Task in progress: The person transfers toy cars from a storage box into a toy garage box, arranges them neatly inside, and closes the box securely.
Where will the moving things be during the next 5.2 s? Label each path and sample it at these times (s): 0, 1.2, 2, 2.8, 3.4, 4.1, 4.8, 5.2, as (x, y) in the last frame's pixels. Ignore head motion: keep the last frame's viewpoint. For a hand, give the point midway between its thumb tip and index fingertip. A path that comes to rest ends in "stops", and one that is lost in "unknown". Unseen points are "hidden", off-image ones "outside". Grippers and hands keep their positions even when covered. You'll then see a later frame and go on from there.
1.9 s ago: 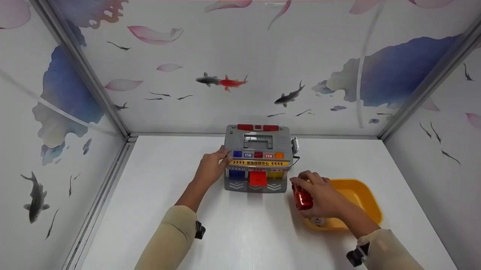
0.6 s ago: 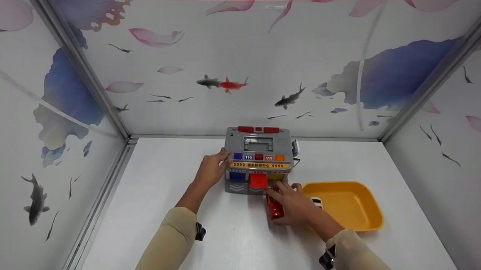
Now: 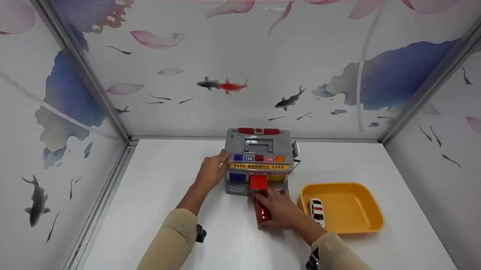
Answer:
red toy car: (262, 211) (256, 203) (254, 200) (255, 199) (254, 197) (253, 194) hidden hidden
right hand: (258, 209) (255, 204) (259, 202) (261, 202) (259, 196) (261, 192) (260, 195) (257, 200)

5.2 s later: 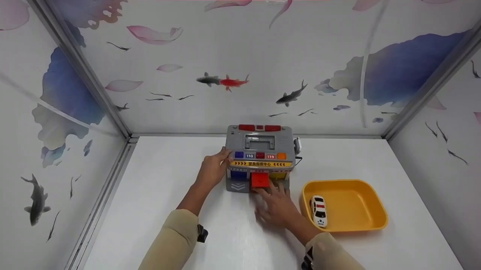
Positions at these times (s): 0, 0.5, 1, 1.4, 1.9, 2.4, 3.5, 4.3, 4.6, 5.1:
right hand: (258, 197) (260, 196) (260, 194) (260, 190) (259, 190) (262, 198) (259, 168) stops

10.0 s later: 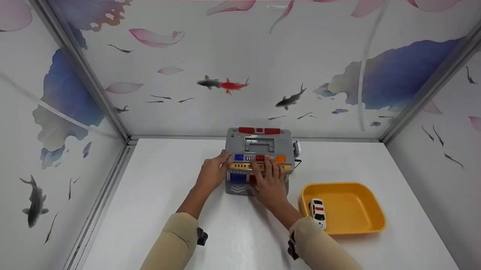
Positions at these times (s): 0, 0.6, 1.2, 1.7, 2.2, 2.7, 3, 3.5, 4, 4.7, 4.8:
right hand: (253, 175) (254, 172) (249, 169) (244, 168) (241, 170) (245, 173) (244, 175) (245, 175) (249, 168) (282, 183) (287, 185)

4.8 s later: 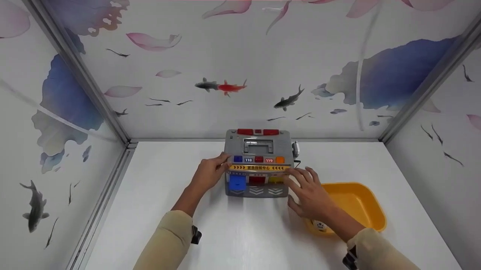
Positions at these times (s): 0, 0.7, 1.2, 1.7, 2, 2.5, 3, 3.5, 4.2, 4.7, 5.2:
white toy police car: (319, 224) (318, 214) (317, 210) (317, 205) (318, 203) (314, 200) (299, 197) (288, 199) (269, 203) (254, 205) (241, 204)
right hand: (286, 186) (312, 210) (313, 215) (314, 211) (316, 209) (312, 205) (300, 202) (290, 206) (271, 208) (256, 208) (241, 206)

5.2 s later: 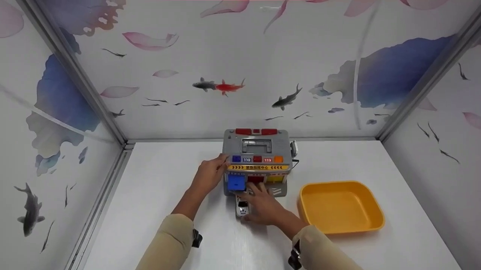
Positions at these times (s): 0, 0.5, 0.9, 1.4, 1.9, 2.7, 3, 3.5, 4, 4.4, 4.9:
white toy police car: (242, 204) (237, 202) (235, 200) (235, 199) (234, 196) hidden hidden hidden hidden hidden hidden
right hand: (240, 206) (238, 203) (238, 200) (237, 199) (238, 196) (241, 198) (240, 200) (243, 198) (244, 198) (245, 198) (244, 182)

